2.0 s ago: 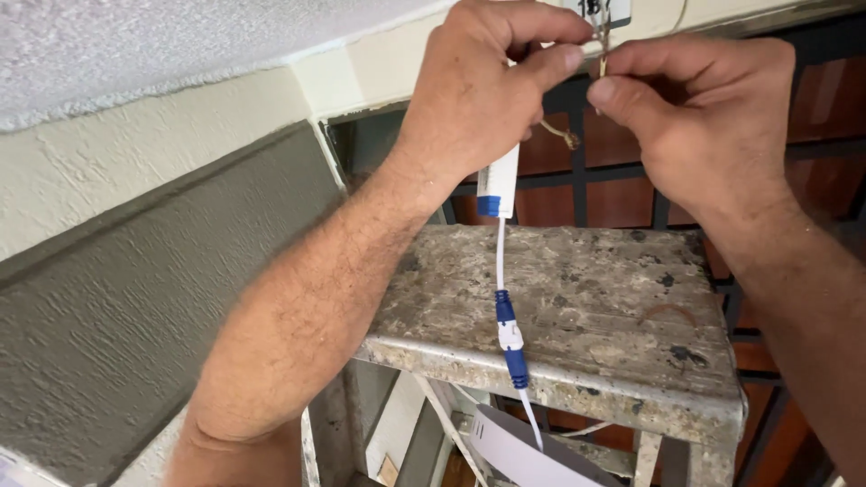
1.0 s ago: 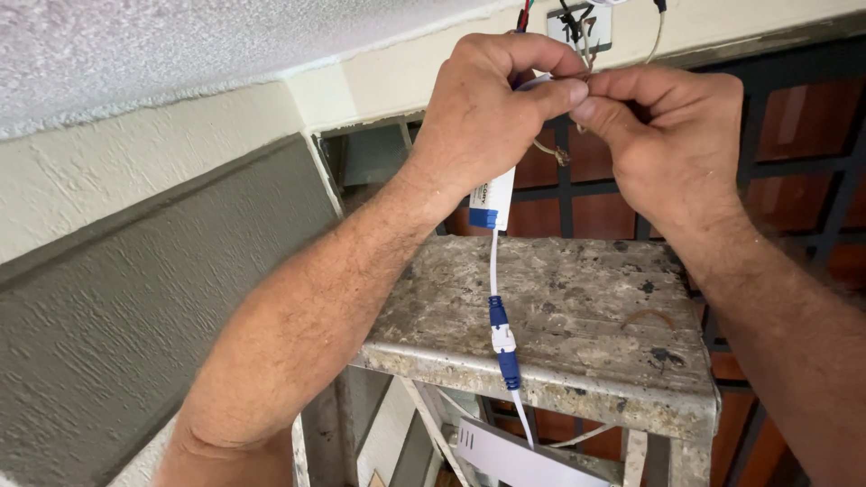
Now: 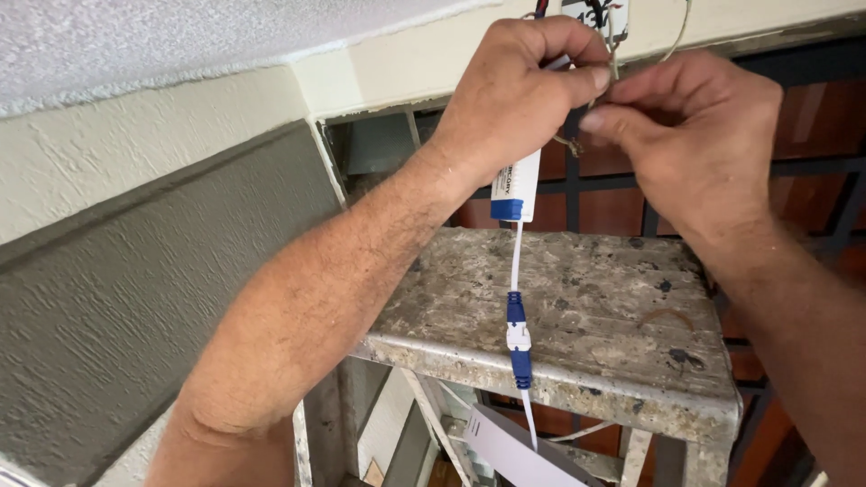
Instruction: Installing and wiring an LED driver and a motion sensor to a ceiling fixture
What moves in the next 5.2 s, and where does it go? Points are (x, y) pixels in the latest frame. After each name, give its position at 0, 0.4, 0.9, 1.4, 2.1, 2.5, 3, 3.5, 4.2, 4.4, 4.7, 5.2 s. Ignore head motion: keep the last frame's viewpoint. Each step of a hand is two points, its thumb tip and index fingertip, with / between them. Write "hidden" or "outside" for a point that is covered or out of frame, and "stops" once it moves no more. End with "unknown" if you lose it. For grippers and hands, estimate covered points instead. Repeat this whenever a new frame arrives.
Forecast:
white and blue LED driver with cable: (516, 181) (515, 179) (513, 183) (509, 182) (507, 186) (520, 183) (553, 175) (553, 175) (553, 175) (553, 175) (553, 175) (565, 179)
beige electrical wire: (612, 84) (613, 99) (613, 107) (621, 99) (622, 117) (631, 101) (658, 97) (672, 84) (687, 90) (690, 88) (672, 90) (670, 76)
beige electrical wire: (563, 141) (563, 141) (563, 141) (563, 141) (563, 141) (563, 141) (546, 81) (548, 76) (537, 80) (534, 70) (533, 74) hidden
left hand: (602, 76)/(609, 78) (602, 77)/(615, 73) (607, 88)/(617, 90) (607, 71)/(614, 72) (609, 87)/(615, 93) (579, 115)/(540, 44) (539, 95)/(543, 77) (552, 125)/(565, 97) (497, 91)/(543, 61) (528, 91)/(537, 70) (525, 97)/(539, 68) (636, 81)/(620, 81)
right hand: (580, 104)/(609, 93) (616, 63)/(612, 43) (634, 62)/(656, 85) (666, 58)/(654, 43) (616, 78)/(640, 68) (646, 63)/(647, 67) (682, 59)/(671, 50) (695, 54)/(684, 48) (706, 61)/(703, 51) (708, 60)/(694, 55) (687, 71)/(678, 51) (686, 79)/(671, 63)

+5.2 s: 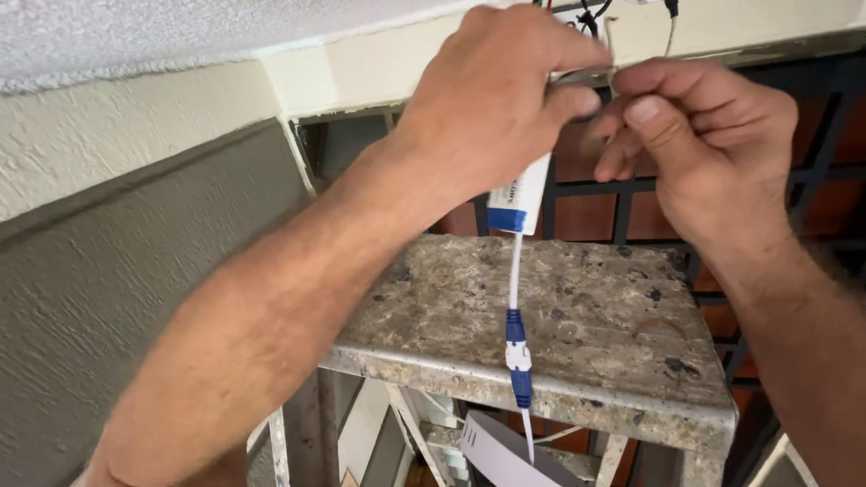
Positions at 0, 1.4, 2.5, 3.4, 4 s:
white and blue LED driver with cable: (518, 193) (506, 192) (499, 197) (498, 201) (497, 206)
left hand: (584, 98)/(569, 98) (609, 71)/(619, 62) (614, 88)/(623, 87) (610, 101)/(608, 114) (604, 117)/(602, 127)
right hand: (631, 99)/(617, 82) (595, 104)/(598, 92) (628, 71)/(635, 60) (626, 93)/(650, 75) (616, 124)/(636, 93)

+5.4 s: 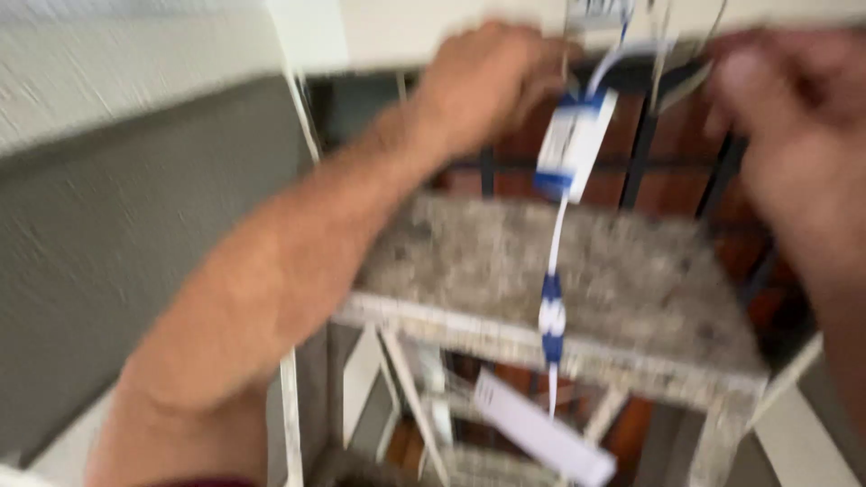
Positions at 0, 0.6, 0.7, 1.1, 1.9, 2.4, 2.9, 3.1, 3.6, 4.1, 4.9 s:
white and blue LED driver with cable: (572, 145) (572, 145) (572, 145) (572, 145) (560, 146) (561, 147) (560, 153) (557, 152) (559, 162) (565, 171) (564, 152)
beige electrical wire: (683, 84) (653, 69) (653, 69) (654, 86) (699, 45) (697, 30) (707, 19) (699, 37) (676, 51) (712, 24) (707, 39)
beige electrical wire: hidden (558, 59) (554, 46) (619, 98) stops
left hand: (551, 71)/(552, 61) (554, 61)/(570, 28) (549, 55)/(570, 18) (541, 14)/outside (684, 20)/(689, 27) (695, 27)/(710, 10) (691, 29)/(705, 26) (698, 29)/(696, 40) (699, 23)/(687, 34) (685, 30)/(689, 45) (692, 37)/(691, 58)
right hand: (737, 42)/(722, 50) (739, 47)/(717, 43) (728, 70)/(721, 50) (624, 159)/(626, 146) (672, 65)/(691, 53) (675, 45)/(692, 29) (671, 52)/(705, 6) (742, 7)/outside (726, 12)/(717, 14) (719, 33)/(714, 73) (715, 35)/(749, 12)

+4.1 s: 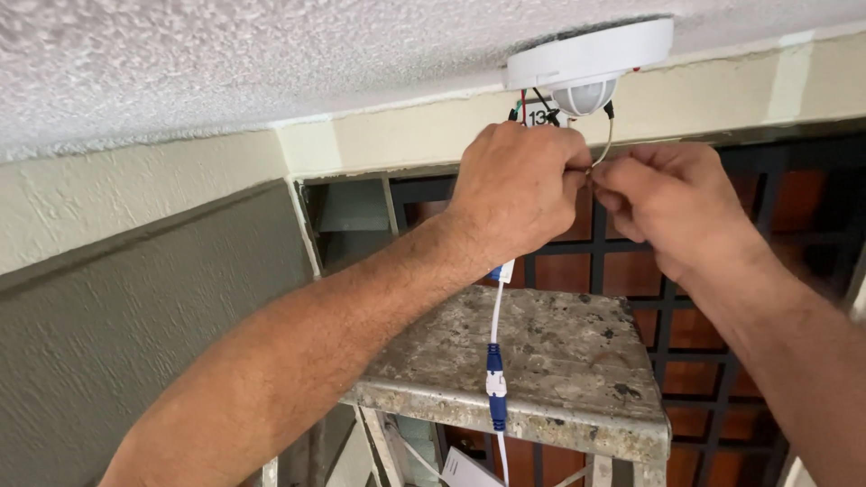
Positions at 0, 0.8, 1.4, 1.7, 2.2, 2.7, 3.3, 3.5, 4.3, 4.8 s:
white and blue LED driver with cable: (503, 271) (498, 257) (499, 261) (498, 260) (499, 261) (500, 260) (506, 264) (503, 255) (506, 236) (506, 236)
beige electrical wire: (543, 213) (543, 213) (543, 213) (543, 213) (543, 213) (543, 213) (543, 213) (543, 213) (543, 213) (507, 174)
left hand: (573, 171)/(581, 179) (577, 177)/(580, 190) (570, 171)/(578, 182) (579, 173)/(585, 185) (566, 175)/(578, 181) (588, 181)/(587, 189) (587, 177)/(583, 186) (590, 182)/(595, 142) (481, 156)/(486, 159) (501, 199)/(505, 176)
right hand: (601, 171)/(602, 198) (587, 178)/(608, 163) (604, 156)/(604, 176) (608, 167)/(614, 158) (601, 171)/(606, 179) (599, 176)/(617, 165) (608, 175)/(603, 199) (607, 169)/(607, 205) (667, 259)/(663, 253) (681, 320)/(677, 316)

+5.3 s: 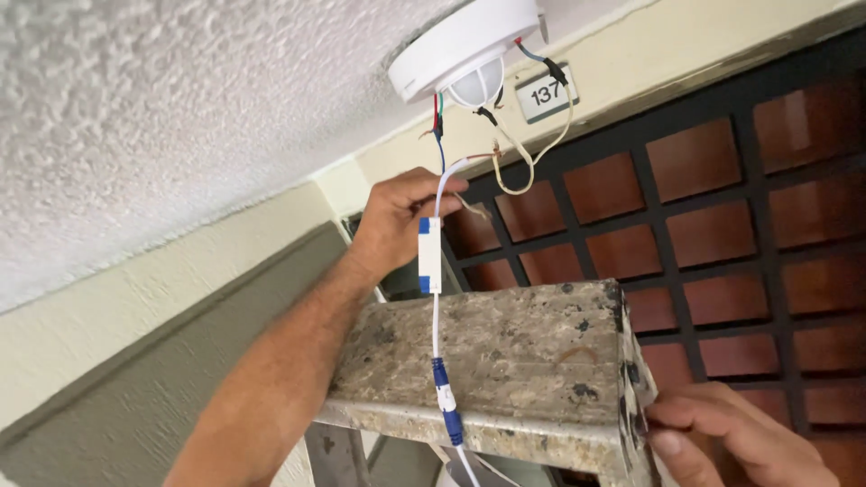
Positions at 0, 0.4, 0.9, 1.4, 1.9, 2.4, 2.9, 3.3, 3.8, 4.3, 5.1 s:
beige electrical wire: (457, 196) (436, 190) (425, 188) (425, 190) (422, 184) (420, 183) (420, 182) (415, 182) stops
left hand: (455, 201)/(462, 184) (438, 196)/(452, 184) (429, 194)/(435, 180) (425, 194)/(435, 179) (430, 192)/(434, 176) (429, 190)/(431, 175) (429, 188)/(430, 172) (425, 188)/(425, 173) stops
right hand: (649, 426)/(642, 417) (575, 176)/(574, 155) (520, 143)/(522, 133) (548, 129)/(546, 123) (543, 130)/(543, 121) (558, 165)/(555, 136) (564, 147)/(551, 136) (545, 132)/(536, 122) (529, 133)/(533, 117) (530, 131)/(534, 127) (506, 148)/(497, 148)

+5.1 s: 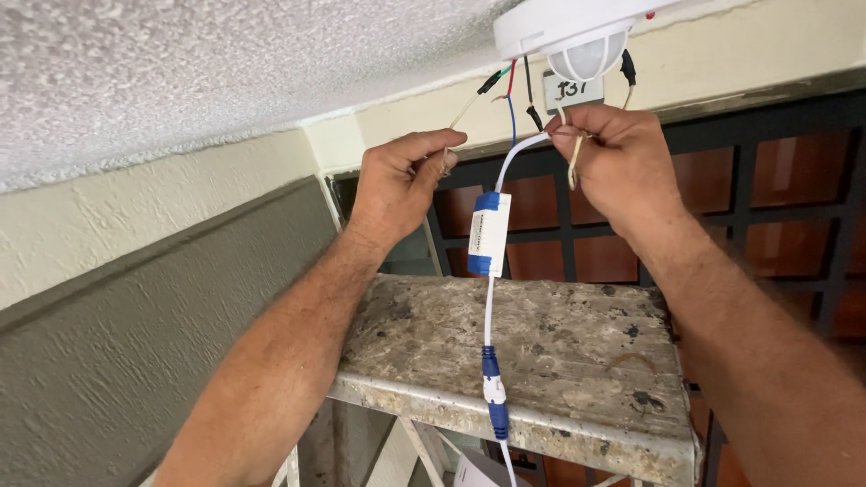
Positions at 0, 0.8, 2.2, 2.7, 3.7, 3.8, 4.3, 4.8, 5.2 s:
beige electrical wire: (575, 162) (585, 154) (583, 144) (585, 141) (589, 135) (591, 139) stops
left hand: (455, 152)/(462, 135) (451, 155)/(462, 138) (445, 147)/(459, 131) (438, 228)/(435, 240) (450, 143)/(460, 126) (451, 145)/(460, 129) stops
right hand: (553, 129)/(545, 126) (577, 120)/(575, 121) (571, 120)/(566, 112) (603, 199)/(601, 202) (577, 111)/(574, 105) (573, 109)/(573, 103) (574, 109)/(574, 102) (586, 109)/(582, 102) (593, 108)/(583, 99)

